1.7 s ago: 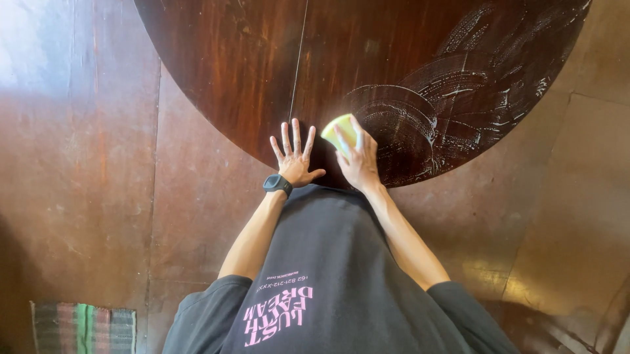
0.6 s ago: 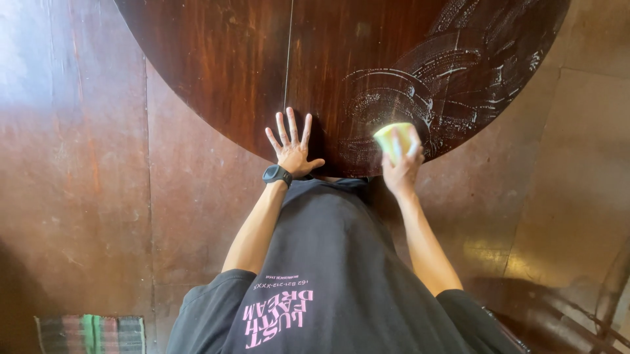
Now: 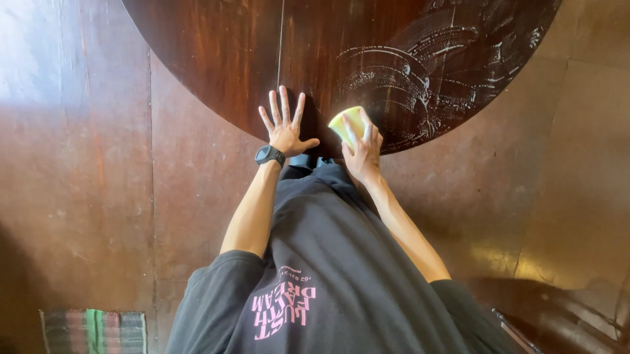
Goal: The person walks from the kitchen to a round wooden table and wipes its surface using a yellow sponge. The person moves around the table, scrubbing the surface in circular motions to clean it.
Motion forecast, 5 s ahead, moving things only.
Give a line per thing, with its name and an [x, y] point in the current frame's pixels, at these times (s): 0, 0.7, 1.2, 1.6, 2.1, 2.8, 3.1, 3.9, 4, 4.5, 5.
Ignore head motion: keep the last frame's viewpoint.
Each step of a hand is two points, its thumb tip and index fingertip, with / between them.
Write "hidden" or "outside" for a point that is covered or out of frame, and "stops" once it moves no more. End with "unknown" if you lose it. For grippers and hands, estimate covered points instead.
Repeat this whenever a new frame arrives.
yellow sponge: [348, 126] [392, 139] [325, 97] [320, 141] [321, 112] [318, 99] [264, 100] [268, 86] [274, 103] [306, 58] [303, 93]
left hand: [319, 144]/[302, 95] [312, 144]/[300, 109] [253, 124]/[255, 90] [247, 124]/[253, 91] stops
right hand: [344, 143]/[344, 116] [384, 151]/[393, 127] [315, 111]/[324, 86] [312, 150]/[319, 132] [311, 123]/[325, 103] [309, 110]/[319, 89] [258, 115]/[257, 89] [261, 104]/[264, 72] [268, 120]/[270, 92] [294, 69]/[308, 40] [295, 107]/[300, 79]

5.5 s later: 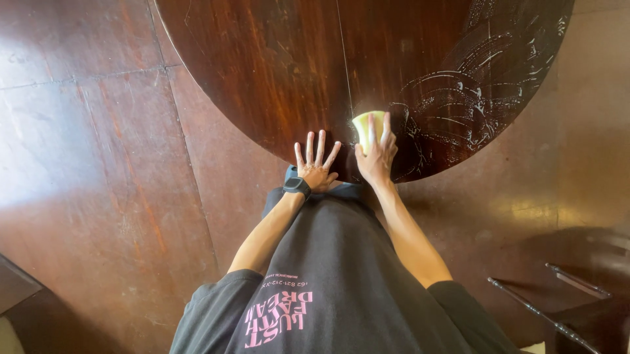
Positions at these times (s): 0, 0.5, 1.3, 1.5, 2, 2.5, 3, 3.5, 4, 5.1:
yellow sponge: [371, 130] [373, 140] [408, 119] [403, 89] [368, 122] [419, 113] [372, 120] [381, 140] [320, 149] [391, 170]
left hand: [337, 174]/[339, 142] [337, 174]/[339, 141] [339, 174]/[341, 142] [338, 175]/[340, 141] [341, 174]/[340, 141] [339, 175]/[340, 141] [302, 159]/[305, 131] [273, 155]/[283, 126] [258, 149]/[280, 127] [278, 146]/[287, 115]
right hand: [361, 144]/[371, 114] [389, 137]/[385, 122] [392, 135]/[405, 108] [387, 108]/[400, 79] [369, 142]/[365, 121] [404, 130]/[418, 105] [367, 133]/[369, 118] [360, 149]/[382, 134] [309, 165]/[316, 145] [376, 177]/[393, 166]

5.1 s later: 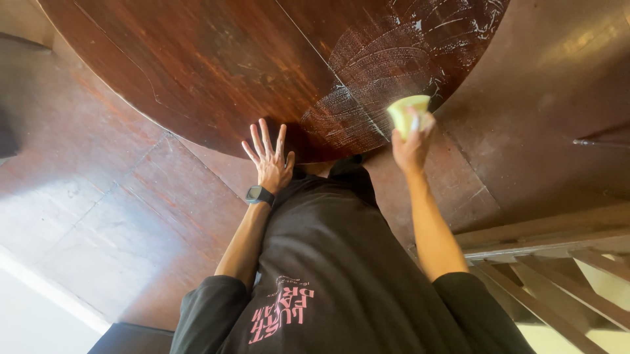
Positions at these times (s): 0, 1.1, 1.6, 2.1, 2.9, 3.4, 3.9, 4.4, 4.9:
yellow sponge: [408, 114] [367, 126] [284, 117] [302, 124] [318, 68] [308, 122] [316, 124] [351, 148] [303, 154]
left hand: [293, 154]/[284, 125] [260, 141]/[231, 111] [256, 143]/[233, 112] stops
right hand: [397, 128]/[408, 109] [356, 143]/[365, 120] [288, 134]/[278, 120] [303, 139]/[298, 124] [316, 89]/[314, 69] [308, 138]/[302, 119] [316, 137]/[313, 121] [345, 162]/[348, 144] [303, 174]/[298, 154]

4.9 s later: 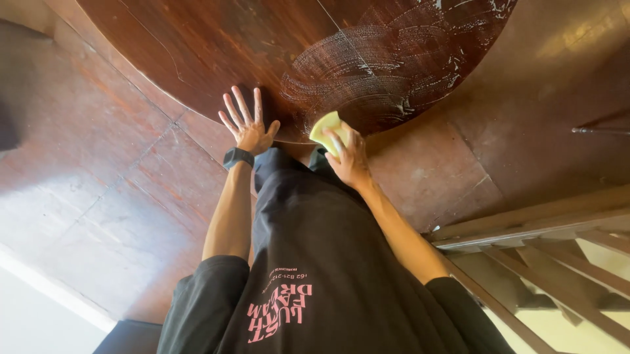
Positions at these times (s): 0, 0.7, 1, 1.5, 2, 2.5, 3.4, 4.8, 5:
yellow sponge: [329, 132] [300, 102] [289, 131] [289, 106] [314, 121] [251, 99] [228, 77] [311, 97] [262, 78]
left hand: [279, 124]/[257, 89] [238, 112]/[232, 81] [227, 110]/[222, 78] [226, 110]/[220, 76] [226, 110]/[220, 77] [215, 96]/[214, 72] [217, 106]/[207, 63] stops
right hand: [327, 153]/[325, 131] [291, 121]/[299, 99] [283, 148]/[288, 126] [281, 124]/[289, 103] [306, 135]/[314, 115] [247, 122]/[248, 94] [227, 99]/[225, 70] [299, 111]/[313, 89] [257, 94]/[262, 70]

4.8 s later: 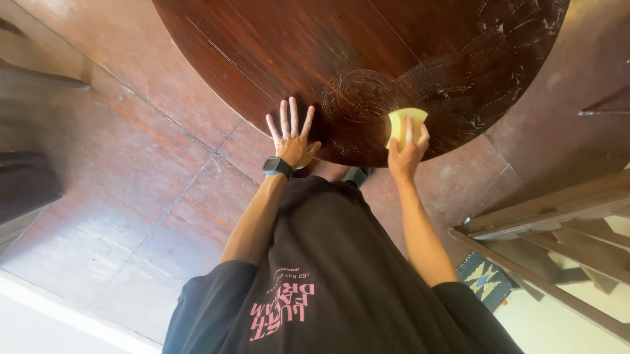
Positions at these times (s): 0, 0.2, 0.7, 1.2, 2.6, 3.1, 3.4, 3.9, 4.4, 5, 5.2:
yellow sponge: [407, 127] [367, 116] [384, 158] [394, 147] [363, 136] [320, 144] [347, 138] [288, 120] [343, 109] [312, 130] [347, 138]
left hand: [321, 145]/[313, 107] [320, 144]/[312, 107] [320, 147]/[313, 111] [320, 144]/[312, 109] [249, 106]/[253, 68] stops
right hand: [394, 140]/[408, 119] [362, 131]/[369, 110] [381, 173]/[384, 153] [384, 162]/[395, 141] [352, 148]/[367, 130] [309, 160]/[322, 142] [336, 147]/[349, 133] [278, 136]/[286, 116] [331, 119]/[344, 101] [307, 145]/[314, 126] [335, 146]/[352, 131]

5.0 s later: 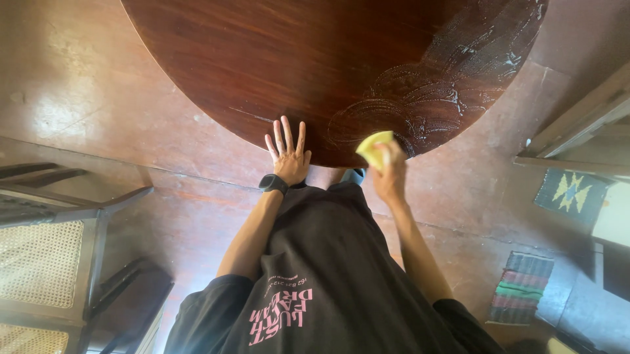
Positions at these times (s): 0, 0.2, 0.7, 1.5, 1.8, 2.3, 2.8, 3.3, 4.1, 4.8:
yellow sponge: [375, 148] [405, 139] [378, 163] [341, 157] [393, 135] [357, 120] [405, 122] [312, 91] [317, 94] [352, 133]
left hand: [310, 153]/[303, 123] [310, 153]/[303, 123] [310, 152]/[303, 122] [309, 152]/[303, 122] [309, 151]/[304, 121] [310, 153]/[304, 121] [307, 153]/[302, 119] [245, 107]/[243, 69] [243, 108]/[239, 68] [242, 107]/[237, 68]
right hand: [375, 162]/[377, 145] [397, 149]/[408, 131] [375, 176]/[379, 159] [342, 174]/[342, 155] [387, 148]/[393, 130] [357, 137]/[358, 117] [397, 133]/[409, 115] [301, 111]/[311, 85] [304, 108]/[316, 88] [343, 140]/[358, 127]

